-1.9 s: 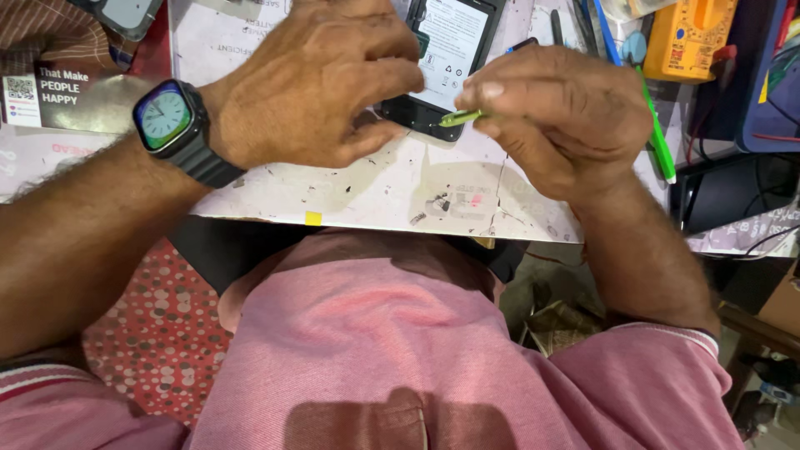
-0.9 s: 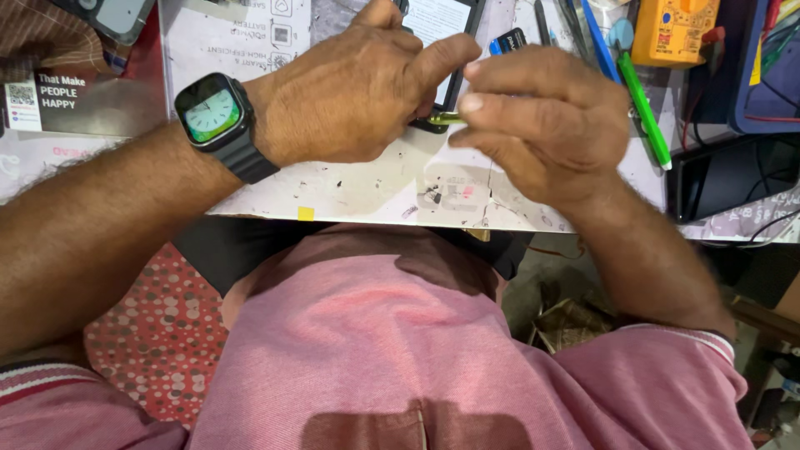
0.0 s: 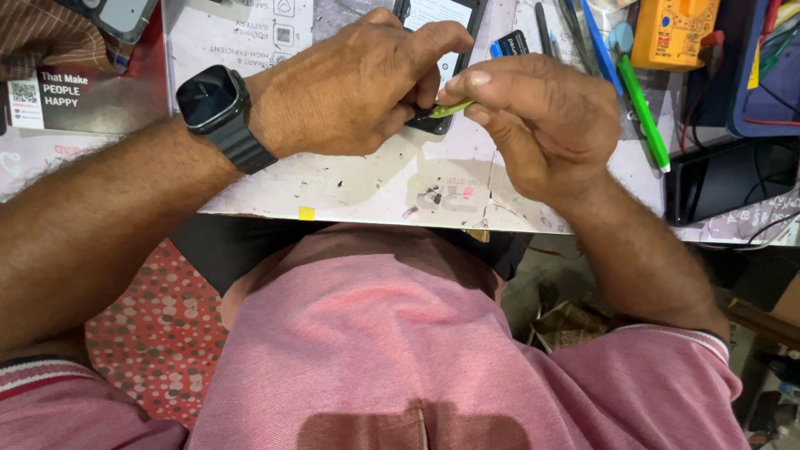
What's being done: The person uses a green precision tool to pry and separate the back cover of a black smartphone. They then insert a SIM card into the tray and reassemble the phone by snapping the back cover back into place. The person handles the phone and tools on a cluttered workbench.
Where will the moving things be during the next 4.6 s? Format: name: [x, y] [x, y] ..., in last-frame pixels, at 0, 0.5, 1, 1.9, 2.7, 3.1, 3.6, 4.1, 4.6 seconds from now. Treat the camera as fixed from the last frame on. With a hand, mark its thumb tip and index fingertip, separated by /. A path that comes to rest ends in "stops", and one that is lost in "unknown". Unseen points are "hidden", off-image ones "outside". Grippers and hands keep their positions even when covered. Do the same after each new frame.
green precision screwdriver: [465, 105] [492, 104] [515, 93] [496, 104] [494, 107] [494, 108] [480, 127] stops
left hand: [411, 98]/[468, 45] [413, 117]/[470, 40] [360, 93]/[372, 72] [372, 115]/[377, 96] [370, 116]/[370, 100] [376, 123]/[372, 104] [385, 123]/[377, 105] [379, 132]/[385, 106] [376, 129]/[377, 108]
right hand: [469, 102]/[477, 84] [496, 106]/[522, 70] [531, 91]/[570, 46] [508, 103]/[540, 67] [504, 102]/[536, 70] [500, 100]/[536, 68] [478, 130]/[491, 114] [480, 140]/[479, 130] [475, 142]/[500, 111]

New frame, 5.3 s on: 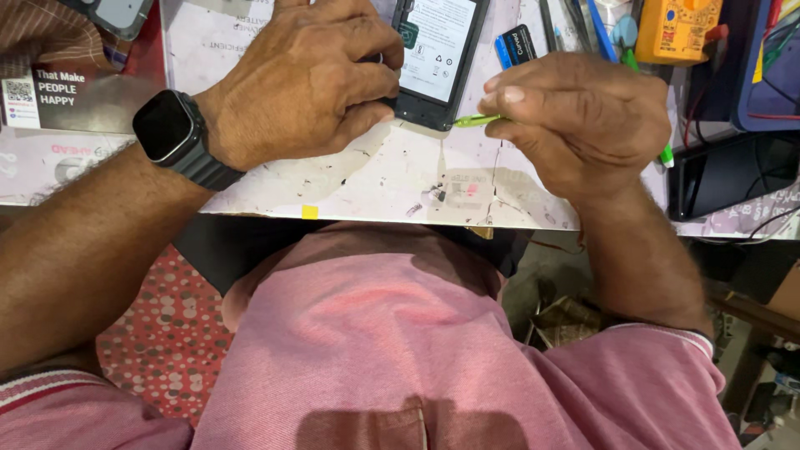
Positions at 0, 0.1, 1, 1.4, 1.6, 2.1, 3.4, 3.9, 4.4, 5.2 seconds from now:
green precision screwdriver: [488, 119] [491, 116] [480, 121] [485, 117] [486, 116] [482, 116] [492, 117] [482, 113] [480, 113] [508, 92]
left hand: [390, 118]/[378, 100] [381, 113]/[383, 95] [386, 116]/[388, 98] [385, 114]/[387, 96] [385, 113]/[389, 96] [382, 115]/[387, 97] [388, 114]/[381, 95] [387, 118]/[377, 95] [383, 120]/[387, 87] [421, 116]/[472, 54]
right hand: [487, 127]/[510, 99] [490, 120]/[500, 92] [478, 125]/[490, 108] [481, 121]/[492, 99] [479, 127]/[491, 95] [471, 132]/[485, 110] [480, 131]/[498, 98] [479, 130]/[496, 91] [480, 121]/[494, 92] [526, 91]/[546, 47]

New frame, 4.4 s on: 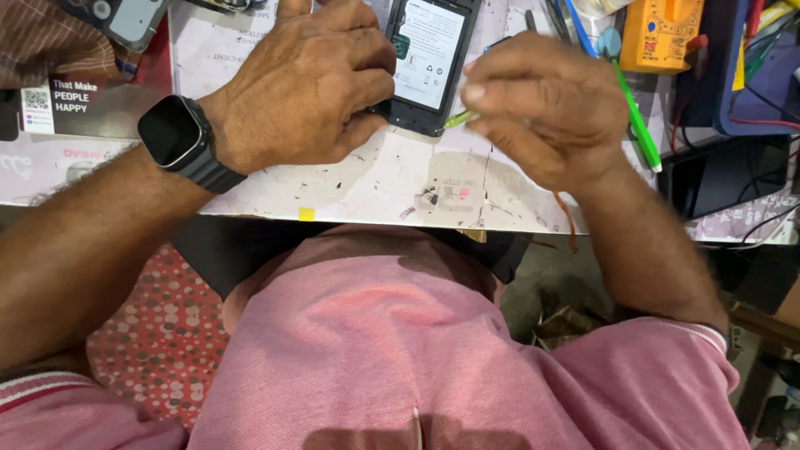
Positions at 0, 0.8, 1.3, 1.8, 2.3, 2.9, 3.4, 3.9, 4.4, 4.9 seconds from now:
green precision screwdriver: [468, 116] [494, 96] [527, 32] [542, 34] [505, 9] outside [492, 67] [485, 72] [485, 72] [469, 78]
black smartphone with exposed battery: [432, 36] [432, 36] [432, 36] [432, 36] [432, 36] [448, 2] [454, 18] stops
left hand: [378, 127]/[381, 95] [414, 122]/[460, 62] [433, 114]/[456, 84] [346, 70]/[373, 30] [327, 77]/[325, 38] [408, 111]/[415, 52] [394, 70]/[413, 50] stops
right hand: [469, 124]/[480, 96] [512, 95]/[528, 53] [543, 18]/outside [552, 22]/outside [502, 28]/outside outside [511, 57]/[560, 25] [498, 65]/[546, 33] [499, 66]/[548, 35] [477, 84]/[501, 48]

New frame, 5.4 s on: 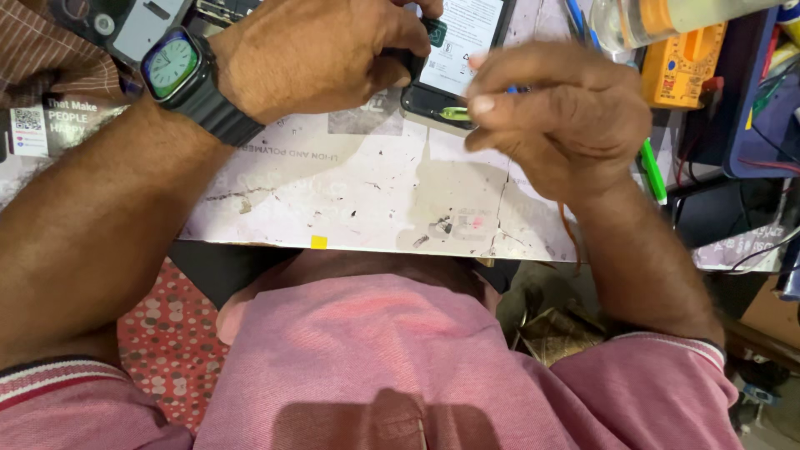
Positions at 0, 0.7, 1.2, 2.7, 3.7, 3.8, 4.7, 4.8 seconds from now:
green precision screwdriver: [464, 114] [455, 109] [465, 105] [479, 95] [464, 124] [463, 116] stops
left hand: [401, 73]/[421, 54] [397, 74]/[417, 54] [407, 75]/[421, 55] [419, 113]/[425, 65] [393, 131]/[399, 77] [394, 127]/[397, 71] [385, 104]/[405, 61] [385, 95]/[414, 61]
right hand: [464, 143]/[480, 112] [446, 127]/[468, 100] [462, 115]/[482, 91] [465, 132]/[496, 100] [466, 122]/[481, 113] [466, 119]/[490, 101] [465, 109]/[475, 93] [463, 129]/[480, 105]

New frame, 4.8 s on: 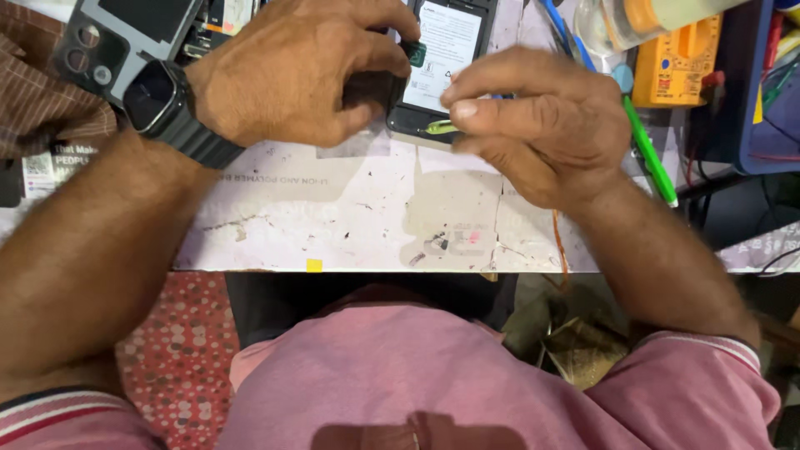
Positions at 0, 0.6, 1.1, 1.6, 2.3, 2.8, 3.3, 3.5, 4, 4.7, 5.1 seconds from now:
green precision screwdriver: [449, 126] [446, 123] [451, 128] [454, 130] [456, 123] [541, 54] [530, 46] [524, 50] [448, 96] [433, 91] [433, 94]
black smartphone with exposed battery: [446, 37] [446, 42] [438, 41] [438, 41] [438, 41] [438, 41] [438, 41] [438, 41] [438, 41] [417, 54] [412, 63]
left hand: [373, 109]/[401, 71] [385, 86]/[403, 70] [384, 89]/[410, 77] [400, 124]/[424, 100] [420, 123]/[481, 38] [419, 112]/[471, 68] [411, 120]/[452, 81] [390, 111]/[430, 77] [304, 103]/[335, 59] [379, 100]/[386, 81] [380, 99]/[389, 82]
right hand: [450, 141]/[462, 116] [452, 127]/[458, 108] [449, 138]/[465, 110] [462, 128]/[469, 113] [464, 113]/[472, 105] [578, 49]/[602, 7] [580, 24]/outside [572, 25]/[577, 2] [464, 79]/[485, 38] [451, 70]/[476, 38] [452, 74]/[477, 43]

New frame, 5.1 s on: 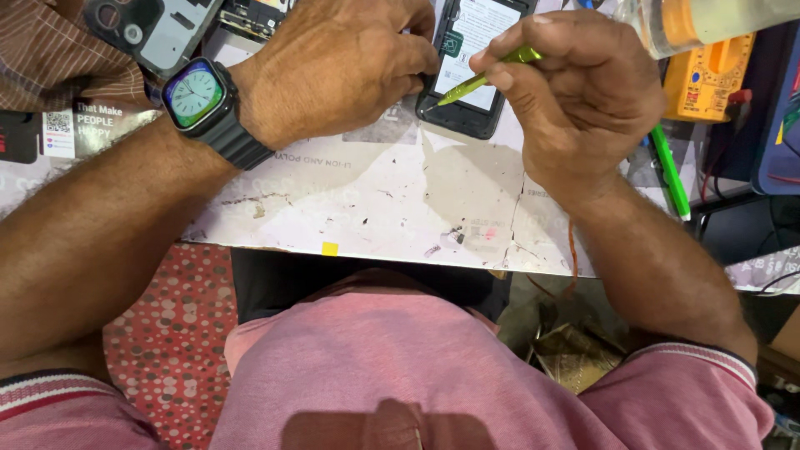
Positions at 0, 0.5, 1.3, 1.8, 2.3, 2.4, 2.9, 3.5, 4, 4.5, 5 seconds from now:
green precision screwdriver: [482, 79] [472, 98] [454, 112] [475, 107] [464, 116] [462, 114] [461, 115] [464, 109] [466, 117] [470, 103] [473, 94]
left hand: [421, 84]/[432, 69] [417, 85]/[427, 69] [416, 82]/[415, 79] [384, 17]/outside [419, 81]/[435, 75] [416, 78]/[427, 75] [415, 79]/[421, 73] [420, 78]/[421, 73] [417, 82]/[420, 75] [420, 83]/[419, 72] [417, 78]/[413, 71]
right hand: [501, 63]/[536, 30] [479, 93]/[517, 73] [462, 108]/[465, 88] [494, 111]/[519, 83] [464, 131]/[491, 108] [460, 119]/[479, 98] [469, 116]/[481, 97] [469, 111]/[475, 86] [472, 119]/[483, 102] [475, 101]/[477, 76] [473, 101]/[484, 72]

